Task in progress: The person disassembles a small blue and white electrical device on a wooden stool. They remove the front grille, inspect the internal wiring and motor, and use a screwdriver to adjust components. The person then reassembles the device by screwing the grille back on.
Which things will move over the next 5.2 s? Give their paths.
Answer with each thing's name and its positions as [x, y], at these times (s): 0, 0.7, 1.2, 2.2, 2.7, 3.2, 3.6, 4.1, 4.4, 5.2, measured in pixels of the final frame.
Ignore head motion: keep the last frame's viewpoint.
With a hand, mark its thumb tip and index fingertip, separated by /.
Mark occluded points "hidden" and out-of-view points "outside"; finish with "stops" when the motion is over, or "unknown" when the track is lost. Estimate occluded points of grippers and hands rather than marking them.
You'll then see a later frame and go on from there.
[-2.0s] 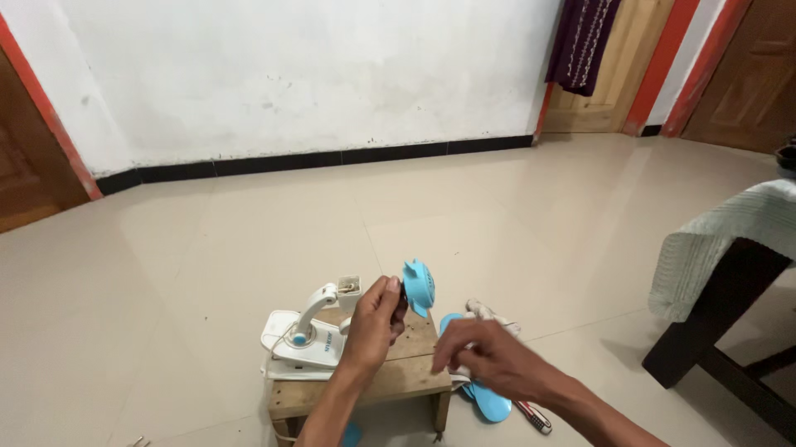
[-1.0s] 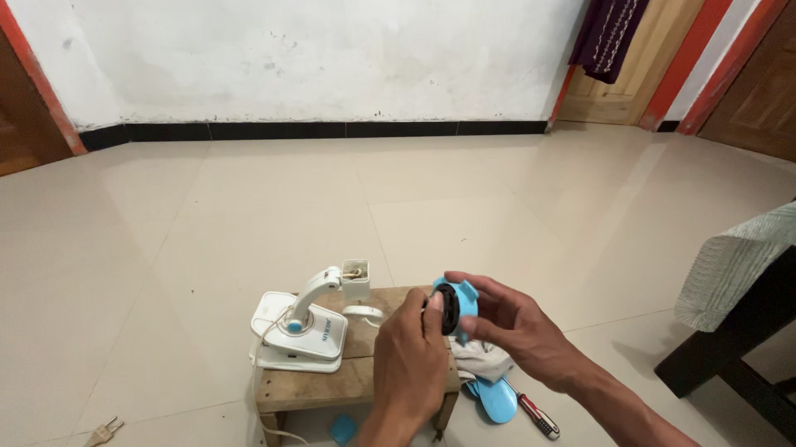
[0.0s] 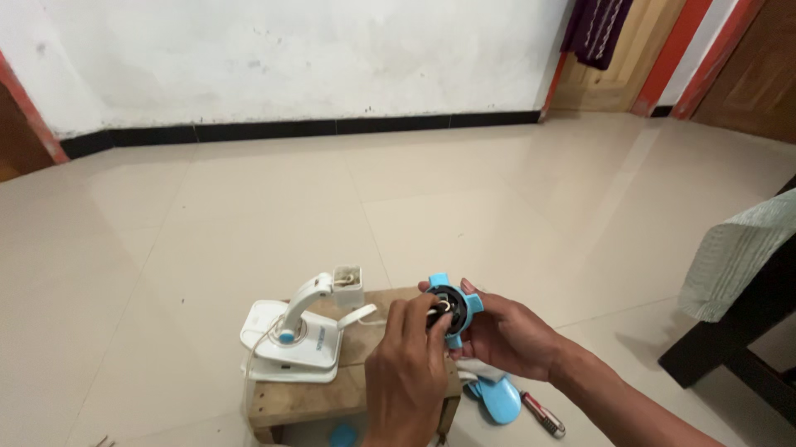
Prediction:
blue fan motor hub: [449, 309] [436, 304] [447, 297] [442, 290] [429, 313] [412, 341] [408, 340] hidden hidden [376, 373]
left hand: [442, 320]/[433, 305] [441, 319]/[427, 308] [416, 318]/[415, 316] [397, 318]/[391, 317] [393, 322]/[392, 323] [341, 345]/[336, 336] [335, 285]/[325, 284] [349, 277]/[337, 283] [338, 275]/[331, 281] [334, 274]/[334, 273]
right hand: [466, 278]/[421, 292] [455, 308]/[430, 281] [458, 308]/[446, 271] [458, 282]/[443, 262] [444, 304]/[432, 291] [426, 335]/[430, 321] [416, 334]/[430, 304] [365, 334]/[375, 357] [357, 336]/[362, 349] [349, 277]/[345, 274]

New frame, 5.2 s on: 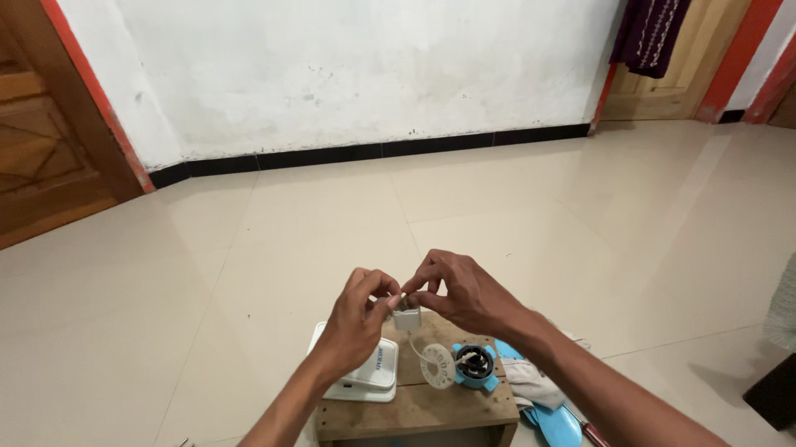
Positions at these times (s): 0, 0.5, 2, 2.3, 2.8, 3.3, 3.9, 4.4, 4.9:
blue fan motor hub: [474, 366] [474, 366] [474, 366] [474, 366] [474, 366] [474, 366] [474, 366] [440, 392] [448, 385]
white clip fan stand with arm: [366, 360] [370, 358] [381, 361] stops
round white vented motor cover: [437, 365] [437, 365] [437, 365] [437, 365] [437, 365] [437, 365] [437, 365] [440, 381] [446, 374]
left hand: [396, 295]/[395, 294] [407, 304]/[400, 297] [410, 300]/[412, 299] [409, 303]/[411, 296] [408, 320]/[404, 299] [420, 267]/[418, 275] [412, 269]/[417, 294] [434, 274]/[406, 301] [432, 278]/[421, 280]
right hand: [410, 298]/[406, 295] [408, 281]/[411, 282] [419, 277]/[419, 280] [428, 288]/[428, 281] [433, 303]/[432, 301] [447, 263]/[441, 268] [442, 354]/[439, 359] [436, 345]/[442, 350] [430, 340]/[431, 345]

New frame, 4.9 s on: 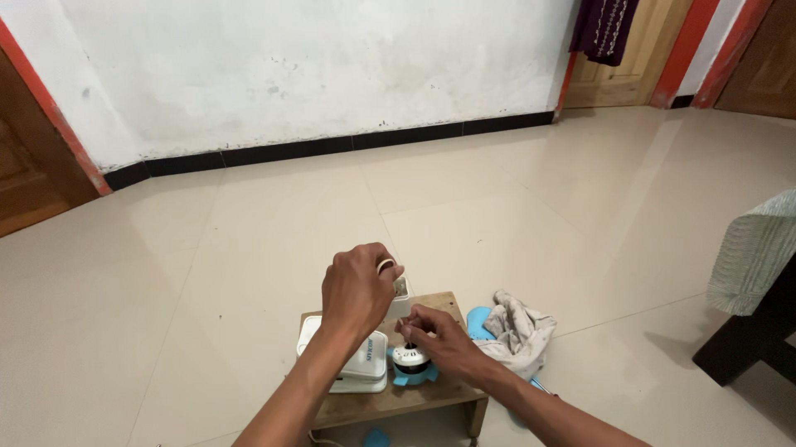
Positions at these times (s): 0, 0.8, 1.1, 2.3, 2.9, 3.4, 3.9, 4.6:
blue fan motor hub: [412, 366] [411, 332] [419, 330] [420, 335] [425, 300] [414, 295] [425, 287] [434, 285]
white clip fan stand with arm: [357, 351] [357, 351] [357, 351] [353, 351] [368, 339] [367, 350] [375, 349] [379, 354]
round white vented motor cover: [409, 355] [397, 329] [405, 325] [409, 325] [398, 295] [378, 304] [399, 301] [405, 299]
left hand: [400, 265]/[389, 269] [342, 252]/[357, 265] [339, 254]/[345, 262] [409, 315]/[382, 272] [373, 282]/[361, 272] [399, 323]/[361, 263] [431, 329]/[389, 254] [411, 313]/[390, 295]
right hand: [401, 327]/[402, 333] [390, 342]/[395, 309] [403, 339]/[411, 298] [413, 348]/[416, 308] [425, 295]/[412, 277] [435, 278]/[423, 284] [441, 286]/[425, 264] [448, 280]/[425, 269]

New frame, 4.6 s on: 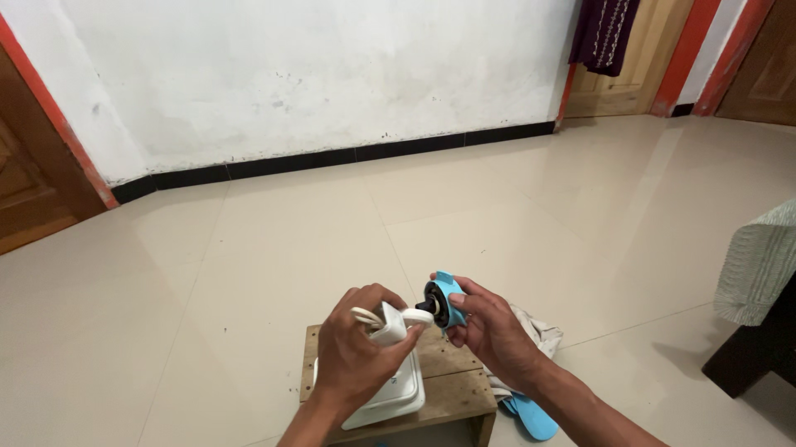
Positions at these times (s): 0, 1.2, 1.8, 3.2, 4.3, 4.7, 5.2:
blue fan motor hub: [444, 303] [455, 300] [448, 311] [457, 305] [472, 308] [480, 316] [476, 324]
white clip fan stand with arm: [386, 369] [381, 370] [378, 371] [389, 368] [372, 374] [357, 370] [357, 368]
round white vented motor cover: [417, 318] [409, 319] [404, 308] [415, 314] [434, 334] [425, 340] hidden
left hand: [419, 328]/[397, 310] [414, 330]/[390, 312] [410, 319]/[384, 291] [417, 328]/[384, 277] [427, 339]/[407, 296] [414, 348]/[397, 300] [458, 364]/[444, 315]
right hand: [456, 294]/[432, 283] [475, 282]/[434, 276] [468, 292]/[433, 299] [475, 294]/[449, 278] [486, 301]/[464, 279] [496, 304]/[473, 291] [491, 317]/[470, 298]

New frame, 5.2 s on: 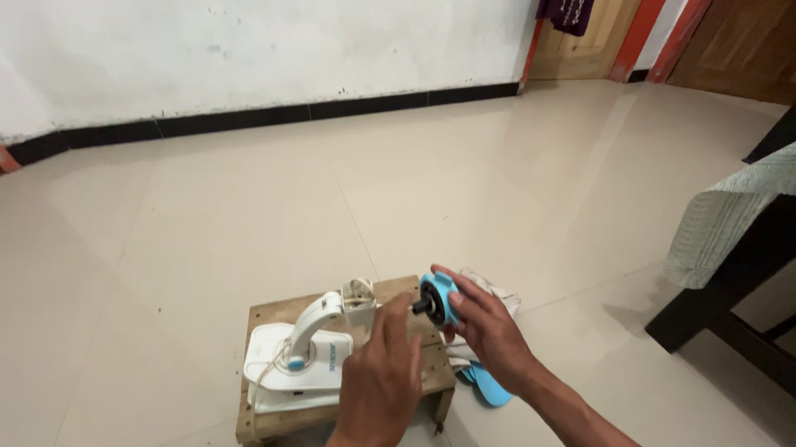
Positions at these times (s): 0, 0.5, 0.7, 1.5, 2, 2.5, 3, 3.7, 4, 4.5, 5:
blue fan motor hub: [438, 300] [431, 308] [429, 311] [429, 309] [434, 307] [433, 309] [435, 307] [438, 307] [433, 311] [417, 329] [414, 339]
left hand: [419, 344]/[404, 293] [419, 327]/[407, 280] [425, 332]/[411, 279] [423, 328]/[406, 286] [423, 322]/[410, 287] [422, 326]/[409, 323] [419, 322]/[413, 315] [413, 318]/[409, 302] [409, 300]/[405, 288] [389, 341]/[390, 327] [391, 338]/[381, 320]
right hand: [454, 293]/[432, 272] [447, 298]/[420, 275] [449, 297]/[418, 280] [448, 288]/[413, 287] [452, 287]/[424, 306] [452, 290]/[422, 305] [453, 292]/[423, 283] [457, 290]/[428, 301] [459, 294]/[424, 310] [443, 312]/[409, 324] [435, 326]/[403, 328]

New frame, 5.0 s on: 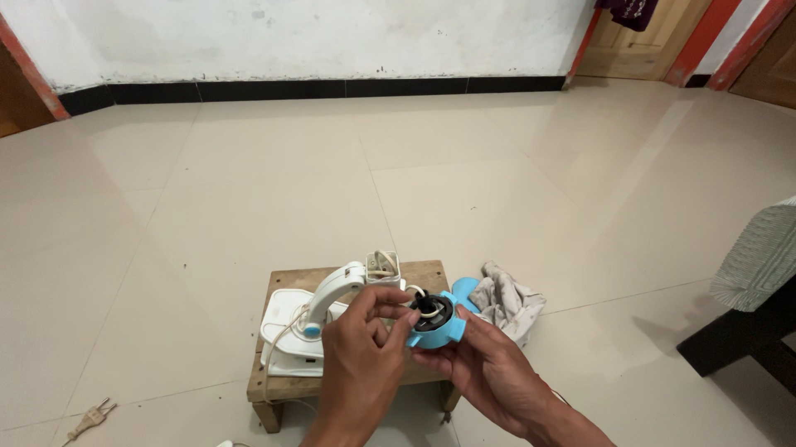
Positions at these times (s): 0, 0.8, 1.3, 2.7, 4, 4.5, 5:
blue fan motor hub: [435, 320] [441, 324] [433, 324] [422, 344] [417, 349] [413, 353] [410, 354]
left hand: [413, 316]/[405, 297] [422, 322]/[417, 297] [471, 359]/[402, 302] [451, 370]/[402, 331] [432, 379]/[406, 328] [425, 382]/[405, 335] [422, 381]/[401, 335]
right hand: [458, 310]/[424, 308] [458, 310]/[418, 318] [449, 321]/[414, 326] [442, 347]/[433, 302] [435, 362]/[423, 317] [431, 366]/[430, 329] [433, 367]/[424, 326]

